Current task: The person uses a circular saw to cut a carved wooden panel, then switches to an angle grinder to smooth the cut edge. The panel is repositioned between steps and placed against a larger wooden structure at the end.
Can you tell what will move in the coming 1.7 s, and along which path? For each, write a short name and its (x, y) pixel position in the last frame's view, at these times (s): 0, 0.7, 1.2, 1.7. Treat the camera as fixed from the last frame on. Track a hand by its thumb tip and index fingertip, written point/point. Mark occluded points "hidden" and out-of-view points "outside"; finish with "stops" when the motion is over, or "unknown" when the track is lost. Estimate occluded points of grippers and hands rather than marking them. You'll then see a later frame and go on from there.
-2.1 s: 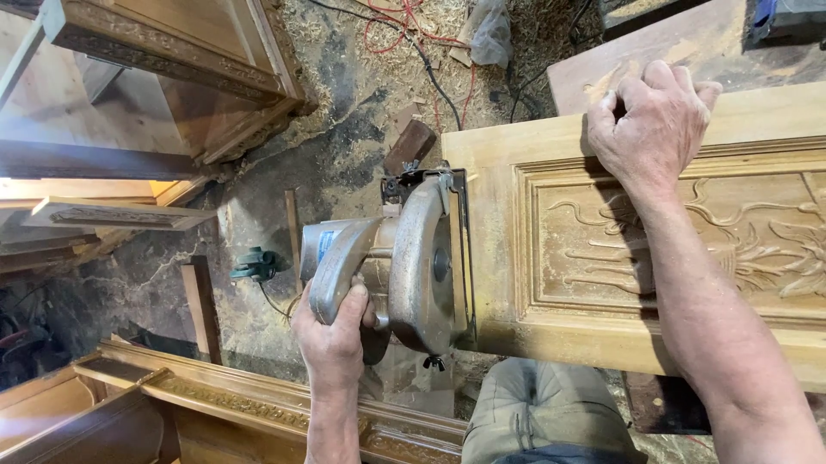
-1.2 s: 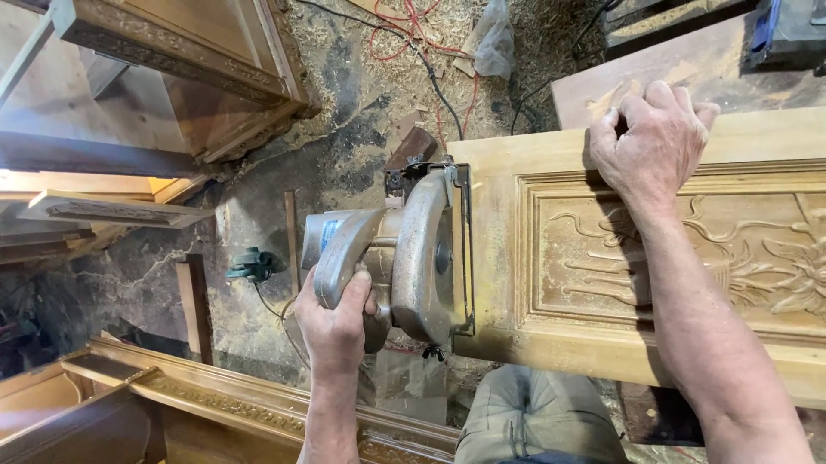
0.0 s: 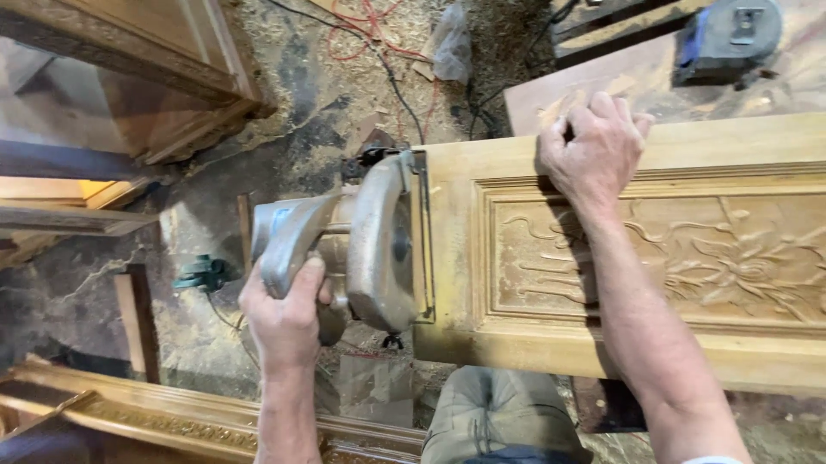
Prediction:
silver circular saw: (354, 245) (355, 227) (359, 214) (359, 205)
left hand: (320, 258)/(317, 260) (316, 240)/(316, 238) (311, 228)/(312, 233) (307, 209)/(306, 210)
right hand: (557, 126)/(570, 135) (558, 122)/(569, 122) (563, 113)/(569, 118) (563, 118)/(570, 114)

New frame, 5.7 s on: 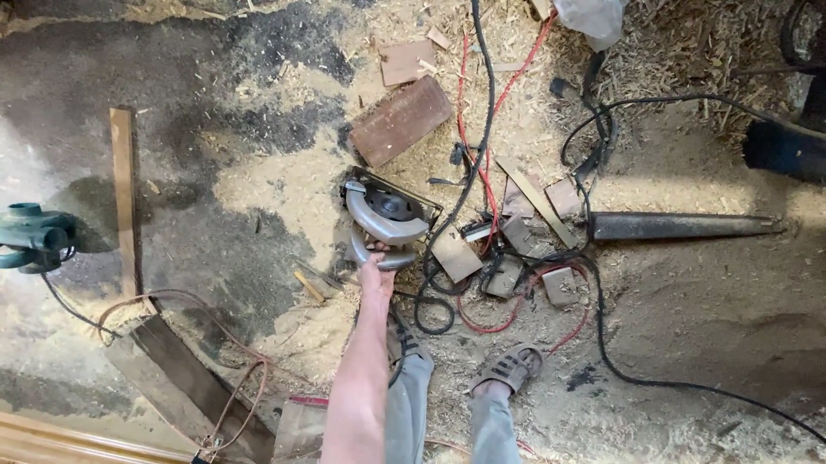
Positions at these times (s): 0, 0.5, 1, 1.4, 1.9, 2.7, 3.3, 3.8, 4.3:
left hand: (383, 254)/(373, 248) (382, 250)/(366, 254) (503, 399)/(502, 384) outside outside outside outside outside outside

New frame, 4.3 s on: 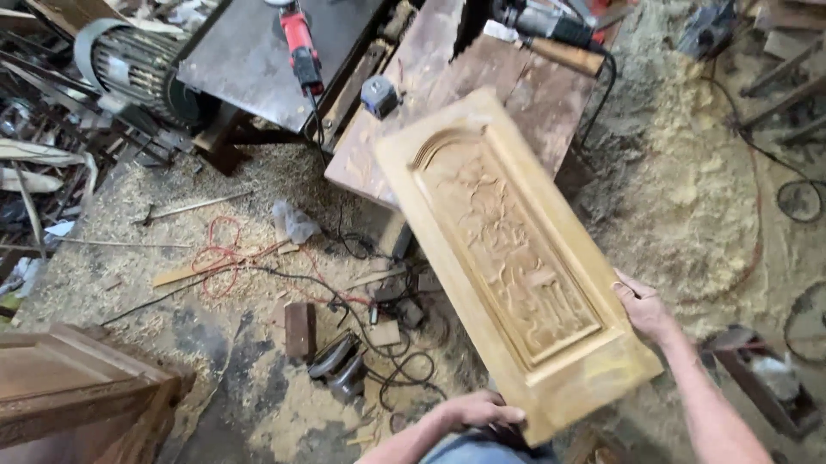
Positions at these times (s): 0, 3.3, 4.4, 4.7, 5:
carved wooden door panel: (516, 260) (509, 147) stops
grey angle grinder with sanding disc: (542, 22) hidden outside outside (773, 99)
blue and grey tape measure: (378, 95) (218, 206) (294, 16) (294, 16) hidden
left hand: (521, 414)/(519, 422) (237, 205)/(218, 209) (506, 210)/(492, 173) (506, 206)/(496, 171) (521, 223)/(526, 180)
right hand: (614, 285)/(613, 270) (444, 158)/(439, 123) (520, 44)/(530, 23) (604, 12)/(597, 2) (728, 132)/(740, 132)

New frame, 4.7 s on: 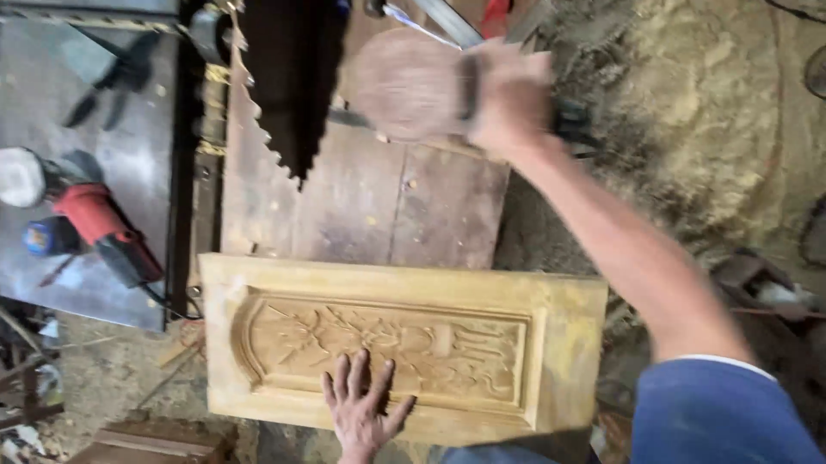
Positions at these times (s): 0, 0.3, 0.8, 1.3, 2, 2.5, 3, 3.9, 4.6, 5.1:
grey angle grinder with sanding disc: (484, 101) (746, 246) outside outside outside outside (612, 447) (638, 352) (646, 353) (640, 373)
left hand: (415, 396)/(390, 362) (429, 447)/(422, 393) outside outside (536, 297)/(531, 261) (558, 308)/(535, 254) (554, 300)/(536, 253) (537, 288)/(530, 249) stops
right hand: (478, 86)/(464, 66) (687, 265)/(705, 260) outside outside outside outside (596, 434)/(589, 427) (617, 344)/(607, 333) (624, 344)/(617, 340) (619, 373)/(614, 363)

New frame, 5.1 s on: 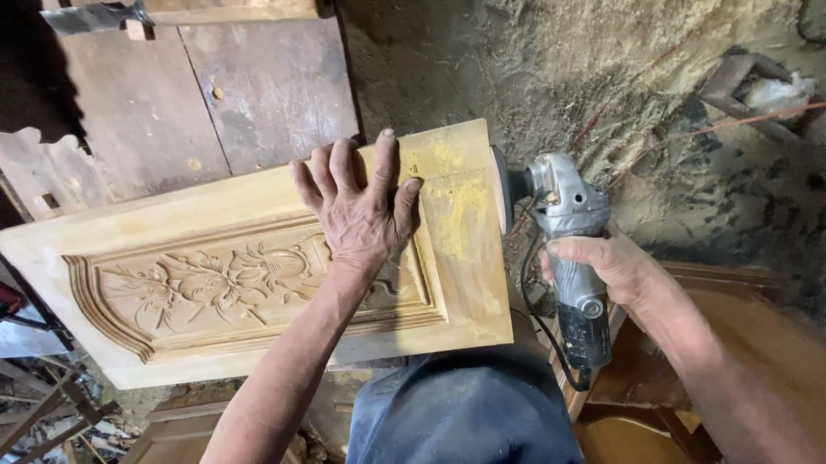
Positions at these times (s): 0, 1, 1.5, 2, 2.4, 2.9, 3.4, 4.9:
grey angle grinder with sanding disc: (572, 245) (569, 277) (567, 294) (564, 325) (566, 359) (556, 331) (558, 245) (569, 369)
left hand: (418, 180)/(392, 131) (418, 183)/(391, 134) (417, 182)/(390, 133) (419, 182)/(389, 130) (425, 183)/(370, 126) (432, 192)/(380, 132) (422, 187)/(383, 134) (422, 190)/(378, 132)
right hand: (547, 252)/(543, 241) (546, 282)/(540, 270) (542, 300)/(539, 292) (545, 326)/(542, 324) (547, 360)/(543, 353) (535, 333)/(535, 331) (530, 250)/(532, 248) (549, 380)/(550, 367)

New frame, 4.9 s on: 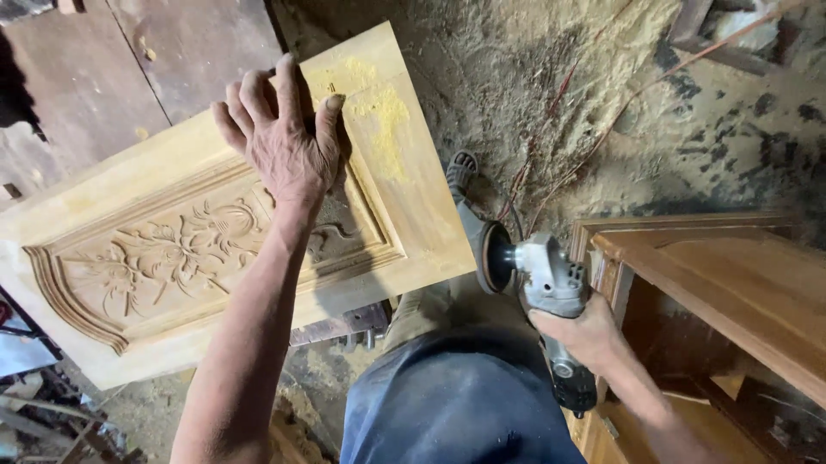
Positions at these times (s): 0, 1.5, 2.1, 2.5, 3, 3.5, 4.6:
grey angle grinder with sanding disc: (552, 303) (533, 101) (540, 282) (498, 148) (518, 237) (535, 312) (553, 271)
left hand: (336, 100)/(291, 57) (329, 79)/(285, 51) (331, 100)/(286, 57) (342, 106)/(296, 74) (348, 103)/(299, 68) (343, 113)/(293, 67) (318, 90)/(280, 47)
right hand: (532, 317)/(533, 306) (514, 110)/(501, 106) (534, 279)/(514, 284) (489, 132)/(454, 134) (505, 235)/(487, 233) (514, 313)/(517, 317) (524, 286)/(537, 285)

